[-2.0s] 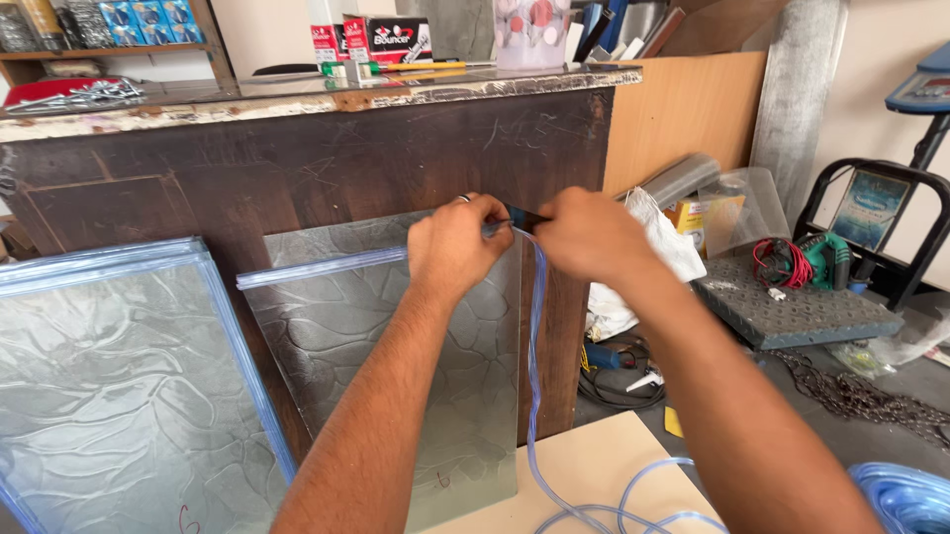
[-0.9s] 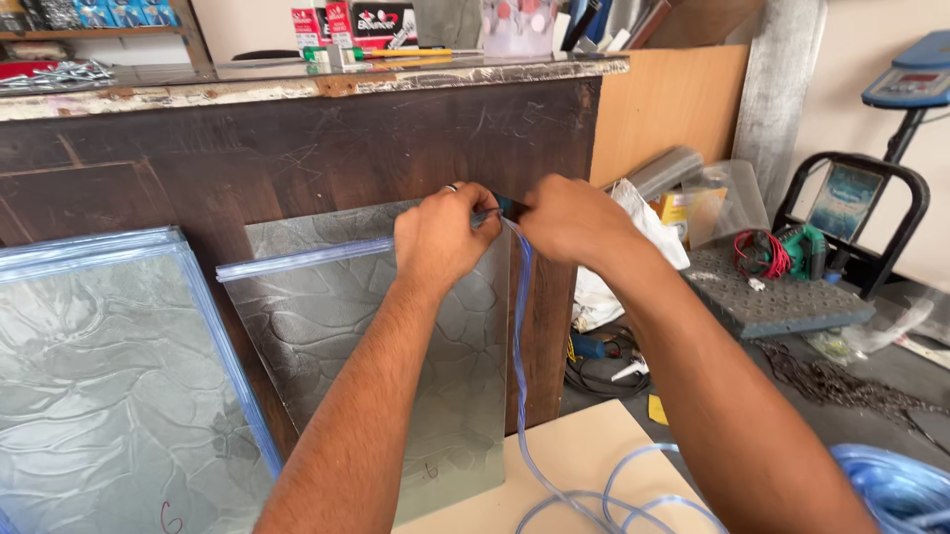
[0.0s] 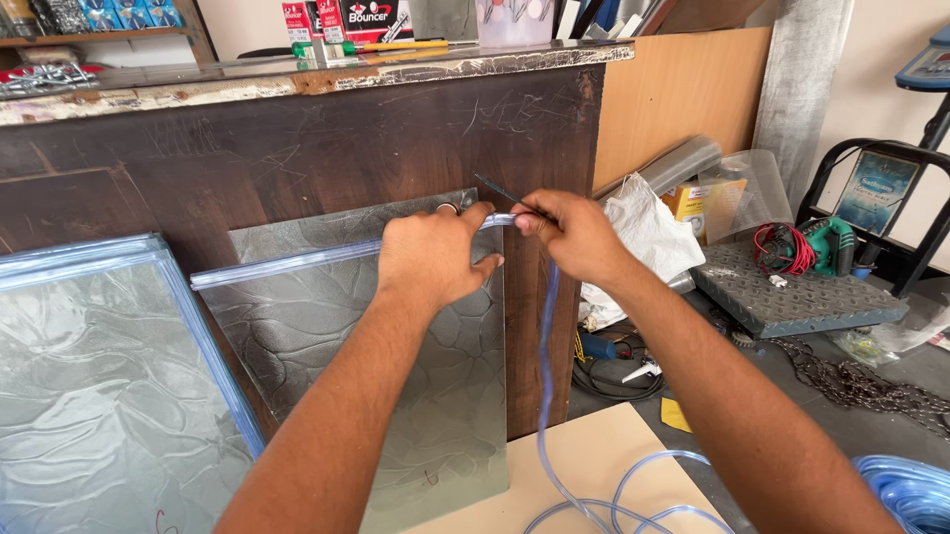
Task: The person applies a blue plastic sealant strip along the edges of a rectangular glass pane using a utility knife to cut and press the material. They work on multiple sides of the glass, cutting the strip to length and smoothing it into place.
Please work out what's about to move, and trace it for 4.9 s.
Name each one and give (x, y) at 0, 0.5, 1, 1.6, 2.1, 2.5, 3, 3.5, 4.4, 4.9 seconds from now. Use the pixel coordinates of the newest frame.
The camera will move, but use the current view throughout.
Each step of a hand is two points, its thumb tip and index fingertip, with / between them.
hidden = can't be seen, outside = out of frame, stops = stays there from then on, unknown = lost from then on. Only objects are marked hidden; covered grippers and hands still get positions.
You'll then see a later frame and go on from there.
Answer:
textured glass pane: (398, 393) (399, 397) (392, 390) (381, 388) (367, 389) (285, 420) outside (326, 532) outside outside
blue plastic sealant strip: (545, 334) (511, 339) (495, 344) (493, 378) (482, 419) (499, 533) (461, 463) (430, 464) (373, 473) outside
blue and black knife: (512, 199) (525, 253) (516, 238) (522, 256) (515, 257) (374, 347) (133, 503) outside outside outside
left hand: (495, 265)/(478, 214) (493, 262)/(485, 197) (480, 264)/(471, 213) (433, 262)/(393, 203) (328, 291)/(283, 277) (135, 405)/(78, 439) outside outside outside outside
right hand: (521, 223)/(519, 217) (512, 261)/(511, 251) (506, 250)/(507, 233) (508, 274)/(493, 273) (495, 278)/(490, 281) (351, 270)/(363, 270) (189, 501)/(172, 484) outside outside outside

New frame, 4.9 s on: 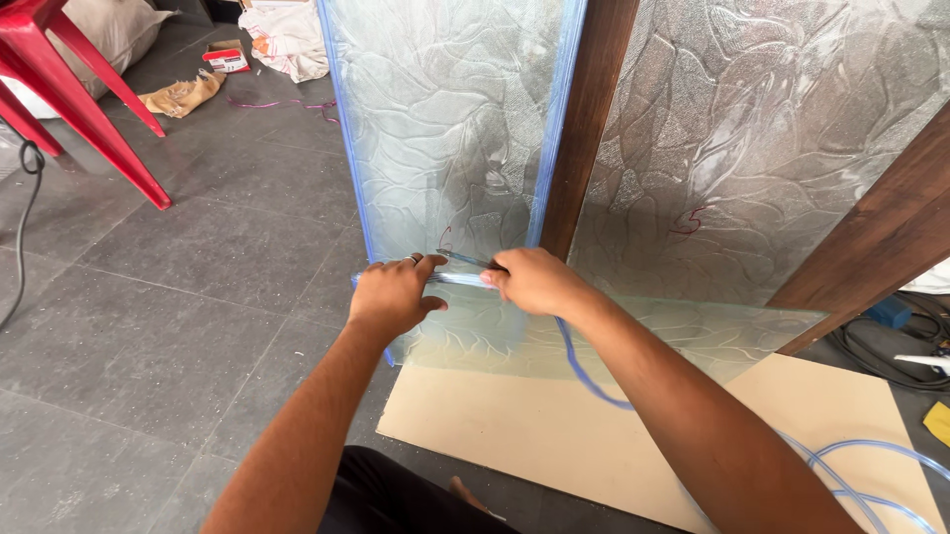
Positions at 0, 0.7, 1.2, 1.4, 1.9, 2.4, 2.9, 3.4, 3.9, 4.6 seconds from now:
textured glass pane: (564, 334) (562, 337) (570, 331) (566, 335) (560, 340) (556, 348) (559, 356) (566, 349) (576, 342) (589, 331)
blue plastic sealant strip: (572, 353) (601, 359) (648, 349) (644, 360) (544, 281) (542, 299) (541, 310) (679, 389) (615, 281) (635, 292)
blue and black knife: (475, 261) (528, 265) (568, 270) (564, 259) (557, 271) (545, 285) (568, 308) (574, 291) (667, 276) (685, 299)
left hand: (445, 308)/(438, 258) (490, 309)/(480, 263) (496, 305)/(481, 271) (527, 306)/(515, 259) (531, 306)/(515, 275) (529, 318)/(510, 290) (530, 331)/(508, 306) (533, 322)/(515, 296) (567, 323)/(544, 292) (609, 311)/(584, 263)
right hand: (481, 274)/(495, 283) (511, 271)/(517, 269) (564, 280)/(566, 282) (557, 266)/(558, 263) (560, 277)/(563, 272) (560, 304)/(562, 293) (562, 309)/(568, 304) (582, 309)/(590, 320) (650, 281)/(646, 274) (675, 309)/(674, 312)

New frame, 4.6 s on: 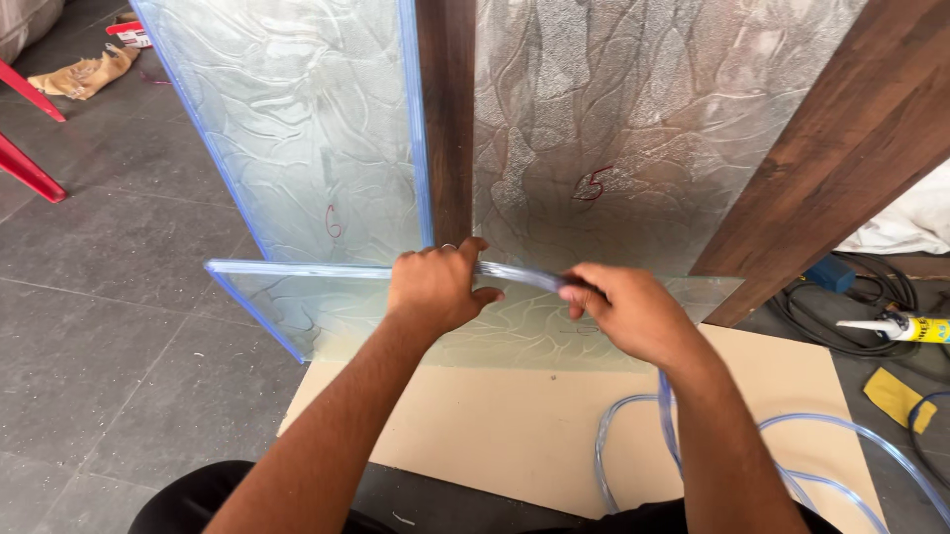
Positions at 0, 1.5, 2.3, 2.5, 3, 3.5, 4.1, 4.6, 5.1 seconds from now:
textured glass pane: (482, 322) (456, 330) (465, 329) (451, 334) (413, 333) (404, 327) (411, 325) (403, 326) (415, 325)
blue plastic sealant strip: (527, 276) (610, 263) (646, 291) (647, 276) (598, 278) (603, 269) (568, 277) (623, 272) (652, 271)
blue and black knife: (576, 280) (635, 244) (697, 297) (727, 271) (615, 266) (614, 254) (633, 271) (641, 262) (655, 238)
left hand: (502, 299)/(476, 246) (552, 307)/(531, 253) (581, 297)/(567, 254) (568, 306)/(550, 279) (539, 306)/(529, 269) (568, 309)/(545, 282) (505, 307)/(498, 255) (609, 312)/(588, 270) (629, 303)/(610, 267)
right hand: (564, 293)/(568, 295) (670, 254)/(663, 239) (712, 311)/(717, 316) (724, 280)/(720, 265) (640, 274)/(634, 260) (649, 260)/(641, 245) (661, 276)/(649, 262) (659, 274)/(659, 259) (671, 250)/(667, 236)

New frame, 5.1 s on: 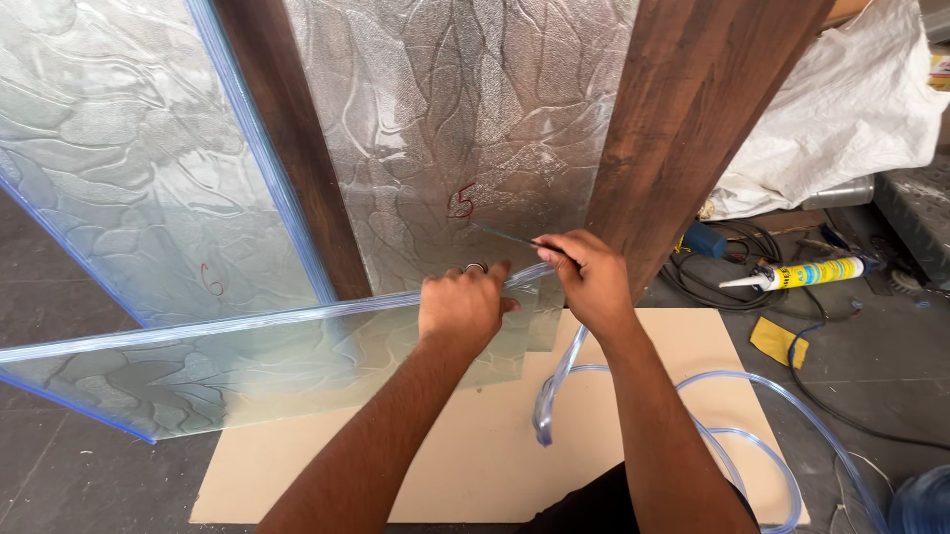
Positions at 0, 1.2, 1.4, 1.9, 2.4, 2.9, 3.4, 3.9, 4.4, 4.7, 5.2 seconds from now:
blue plastic sealant strip: (531, 274) (555, 279) (538, 278) (558, 283) (552, 280) (550, 280) (535, 275) (539, 273) (553, 274) stops
blue and black knife: (527, 243) (609, 239) (554, 271) (530, 283) (527, 275) (527, 272) (552, 256) (544, 237) (539, 278) (537, 285) (527, 268)
left hand: (517, 309)/(496, 276) (518, 273)/(515, 262) (520, 278)/(515, 270) stops
right hand: (541, 252)/(537, 240) (599, 272)/(596, 259) (555, 299)/(563, 295) (534, 320)/(543, 311) (534, 313)/(539, 313) (533, 308)/(542, 309) (547, 286)/(554, 276) (553, 266)/(560, 264) (549, 310)/(557, 294) (549, 320)/(559, 303) (535, 301)/(542, 288)

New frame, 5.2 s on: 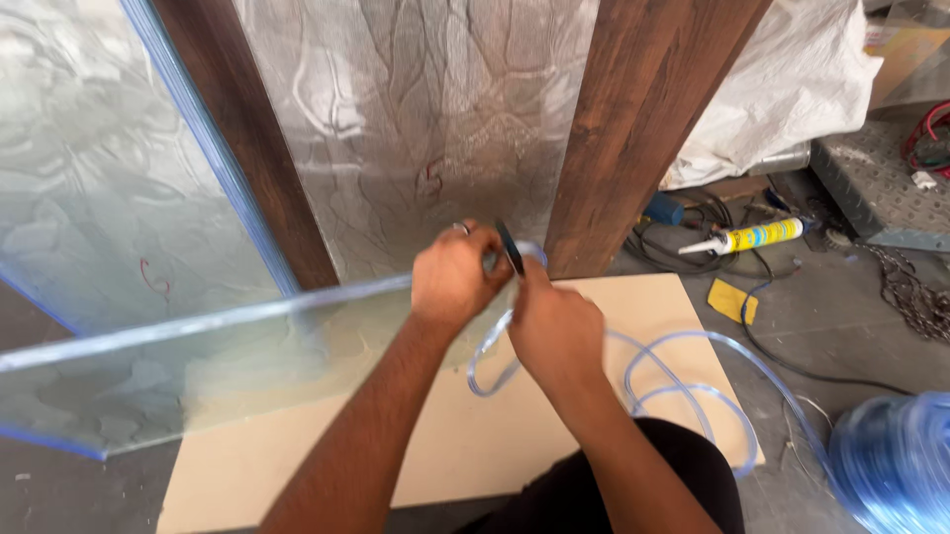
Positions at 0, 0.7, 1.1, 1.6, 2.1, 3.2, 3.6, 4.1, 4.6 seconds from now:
blue plastic sealant strip: (533, 252) (505, 324) (531, 256) (498, 325) (521, 257) (495, 323) (528, 260) stops
blue and black knife: (511, 249) (512, 250) (525, 268) (513, 248) (536, 228) (514, 255) (521, 267) (565, 215) (524, 226)
left hand: (503, 259)/(493, 251) (503, 262)/(496, 253) (504, 257)/(495, 248) (503, 260)/(496, 250) (499, 266)/(497, 253) (501, 264)/(497, 250) (501, 258)/(495, 247) (502, 279)/(483, 255) (493, 280)/(495, 244)
right hand: (521, 282)/(527, 269) (527, 279)/(525, 263) (534, 294)/(534, 275) (524, 273)/(525, 258) (537, 261)/(539, 248) (524, 281)/(528, 283) (527, 294)/(531, 288) (557, 254)/(552, 242) (533, 249)/(532, 242)

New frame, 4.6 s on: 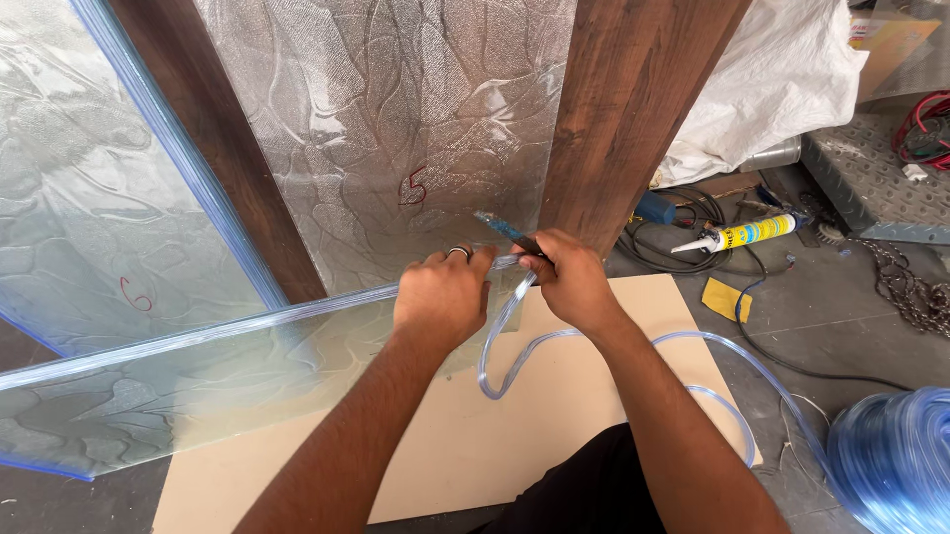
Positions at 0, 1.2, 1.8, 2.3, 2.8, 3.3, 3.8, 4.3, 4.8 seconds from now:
textured glass pane: (252, 380) (245, 386) (235, 392) (234, 394) (327, 183) (300, 294) (235, 342) (267, 332) (280, 326)
blue plastic sealant strip: (512, 264) (497, 323) (477, 337) (500, 325) (535, 176) (324, 266) (221, 236) (273, 256) (535, 70)
blue and black knife: (512, 234) (519, 268) (505, 268) (541, 230) (337, 172) outside outside (291, 144) outside
left hand: (483, 290)/(484, 253) (496, 292)/(489, 249) (202, 367)/(181, 332) (139, 388)/(96, 360) (206, 290)/(182, 300) (275, 346)/(258, 346) (28, 87)/outside (45, 107)/outside (46, 104)/outside
right hand: (522, 257)/(522, 250) (511, 287)/(506, 274) (488, 296)/(481, 291) (509, 262)/(507, 268) unknown

